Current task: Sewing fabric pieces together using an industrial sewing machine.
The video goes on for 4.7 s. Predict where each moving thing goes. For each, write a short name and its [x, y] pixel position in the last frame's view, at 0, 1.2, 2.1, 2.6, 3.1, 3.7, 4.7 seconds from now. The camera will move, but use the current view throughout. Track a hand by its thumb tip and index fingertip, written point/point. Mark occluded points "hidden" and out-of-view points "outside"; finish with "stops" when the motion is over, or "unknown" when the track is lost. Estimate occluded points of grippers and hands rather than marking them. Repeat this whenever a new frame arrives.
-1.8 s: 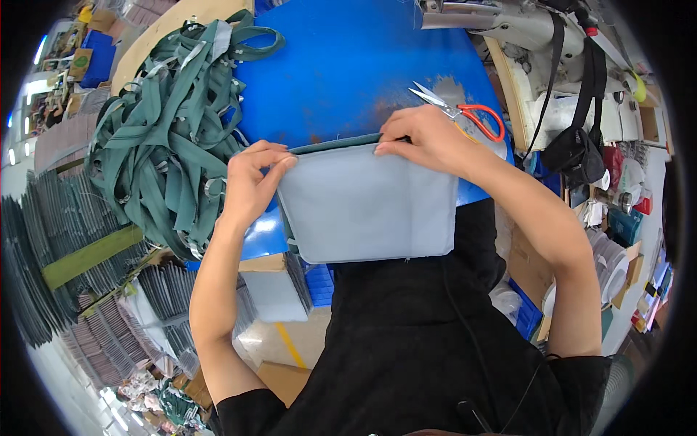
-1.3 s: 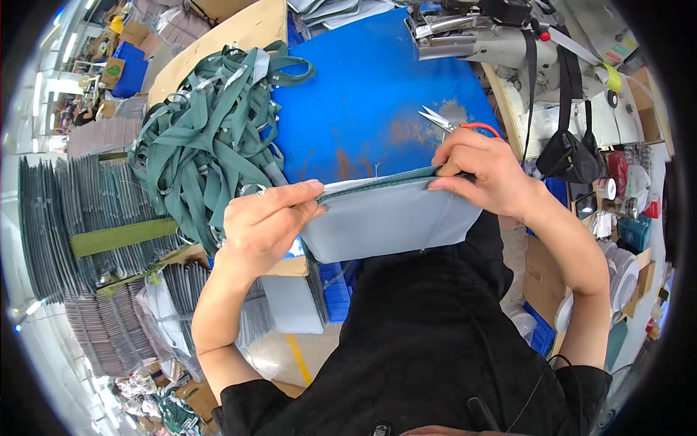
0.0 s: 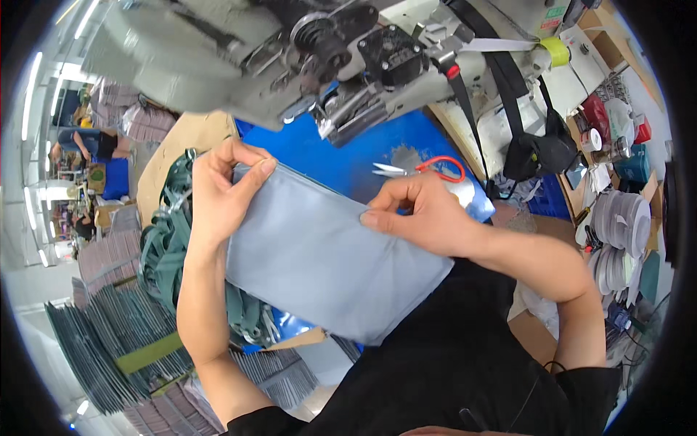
gray fabric pouch with green gusset: [325, 256] [309, 212] [312, 174] [290, 178] [293, 160] [249, 159] [263, 158]
left hand: [272, 167]/[261, 169] [262, 104]/[264, 86] [319, 197]/[311, 193] [352, 197]/[355, 191] [339, 190]/[338, 181] [248, 140]/[269, 129] [338, 227]/[339, 217]
right hand: [365, 226]/[370, 225] [342, 156]/[340, 163] [351, 193]/[355, 177] [351, 198]/[350, 193] [322, 143]/[319, 141] [318, 138]/[317, 138] [328, 160]/[329, 151]

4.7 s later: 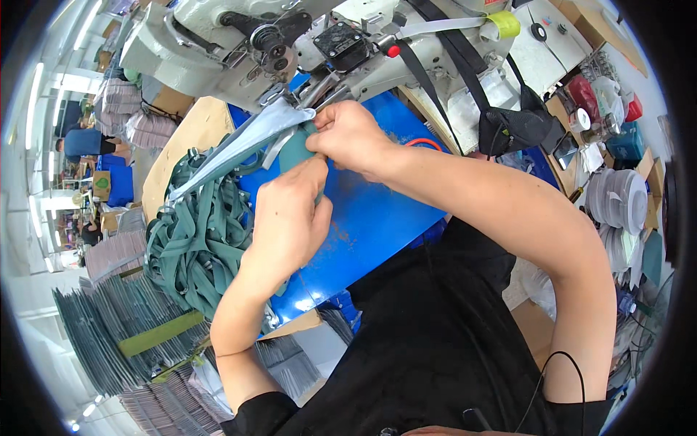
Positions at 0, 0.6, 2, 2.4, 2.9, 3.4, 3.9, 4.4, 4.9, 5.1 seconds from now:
gray fabric pouch with green gusset: [251, 142] [283, 145] [262, 154] [293, 157] [280, 165] [279, 134] [264, 150] [296, 158] [283, 161] [279, 171]
left hand: [315, 196]/[315, 186] [226, 162]/[271, 129] [309, 157]/[301, 124] [321, 195]/[319, 167] [331, 184]/[340, 172] [301, 154]/[308, 141] [298, 181]/[298, 150] [294, 169]/[291, 135] [239, 169]/[282, 137] [246, 168]/[282, 138]
right hand: [309, 143]/[311, 136] [307, 145]/[300, 136] [322, 152]/[311, 134] [356, 180]/[346, 159] [341, 176]/[332, 168] [303, 130]/[300, 128] [298, 129]/[302, 129] [309, 149]/[306, 137] [312, 144]/[304, 134] [312, 142]/[305, 136]

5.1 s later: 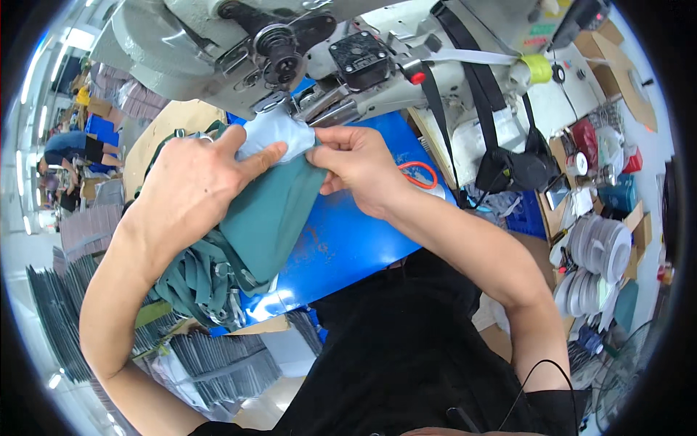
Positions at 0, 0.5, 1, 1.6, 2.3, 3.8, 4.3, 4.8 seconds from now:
gray fabric pouch with green gusset: [267, 180] [271, 186] [288, 207] [301, 206] [254, 159] [218, 143] [235, 146] [192, 148]
left hand: [231, 174]/[275, 146] [260, 173]/[272, 136] [314, 165]/[301, 146] [368, 264]/[375, 252] [308, 185]/[317, 165] [227, 179]/[272, 140] [222, 177]/[260, 147] [256, 163]/[247, 152]
right hand: [306, 152]/[299, 143] [305, 139]/[297, 131] [341, 189]/[329, 164] [374, 247]/[363, 234] [317, 168]/[305, 162] [292, 153]/[294, 135] [303, 153]/[299, 138] [299, 133]/[302, 133]

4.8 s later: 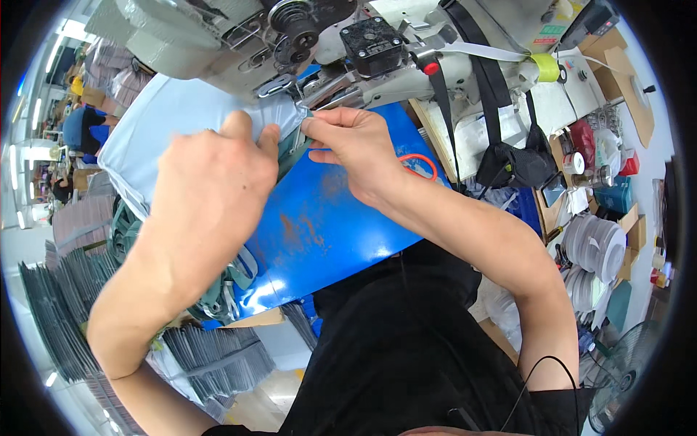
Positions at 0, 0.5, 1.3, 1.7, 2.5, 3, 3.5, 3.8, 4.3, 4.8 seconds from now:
gray fabric pouch with green gusset: [191, 136] [224, 184] [285, 171] [261, 184] [258, 144] [226, 145] [211, 161] [211, 191] [261, 212] [326, 192]
left hand: [259, 153]/[250, 141] [298, 179]/[297, 136] [313, 181]/[299, 134] [329, 203]/[340, 194] [259, 161]/[262, 101] [252, 159]/[293, 121] [259, 152]/[284, 122] [269, 148]/[284, 117] [308, 155]/[301, 130] [307, 148]/[288, 122]
right hand: [304, 123]/[306, 123] [311, 124]/[308, 120] [353, 191]/[345, 168] [341, 188]/[333, 181] [296, 124]/[303, 120] [299, 137]/[308, 122] [304, 130]/[304, 125] [301, 127]/[303, 127] [313, 127]/[309, 124] [334, 165]/[337, 139]

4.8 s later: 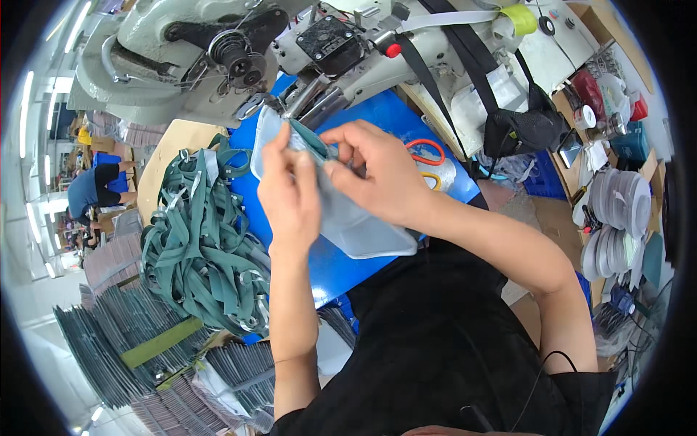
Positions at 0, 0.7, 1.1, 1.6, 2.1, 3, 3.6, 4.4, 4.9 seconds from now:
gray fabric pouch with green gusset: [327, 196] [291, 230] [279, 216] [282, 212] [278, 212] [247, 165] [256, 187] [249, 214] [272, 231]
scissors with red and yellow handles: [414, 163] [414, 163] [414, 163] [414, 163] [414, 163] [414, 163] [414, 163] [350, 200] [402, 194]
left hand: [300, 157]/[277, 137] [227, 250]/[200, 227] [217, 222]/[196, 200] [233, 250]/[217, 221] [241, 250]/[220, 229] [202, 194]/[192, 179] [245, 236]/[225, 224] [246, 263]/[221, 256] [251, 280]/[243, 250]
right hand: [327, 168]/[326, 143] [324, 175]/[301, 155] [306, 148]/[296, 135] [369, 100]/[366, 97] [345, 189]/[324, 171] unknown

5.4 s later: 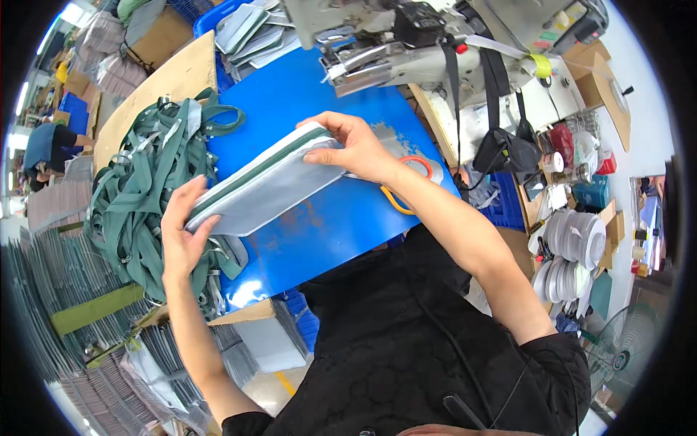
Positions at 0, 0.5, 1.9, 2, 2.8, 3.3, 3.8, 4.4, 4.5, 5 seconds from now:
gray fabric pouch with green gusset: [272, 183] [256, 153] hidden hidden hidden hidden hidden hidden hidden hidden
green zipper fabric loop: hidden hidden hidden hidden [128, 199] [245, 226] [318, 221] [325, 186] [318, 190] [320, 182]
left hand: [216, 222]/[203, 181] [191, 157]/[173, 145] [199, 258]/[188, 245] [194, 242]/[183, 229] [121, 215]/[121, 208] [258, 263]/[250, 246] [365, 281]/[376, 260] [164, 230]/[152, 221] [168, 235]/[153, 223] unknown
right hand: [305, 163]/[297, 130] [380, 211]/[375, 191] [388, 195]/[384, 189] [390, 197]/[386, 192] [399, 194]/[395, 193] [442, 230]/[437, 230] [356, 196]/[348, 184] [383, 167]/[375, 151] [378, 167]/[368, 154] [376, 175]/[364, 135]

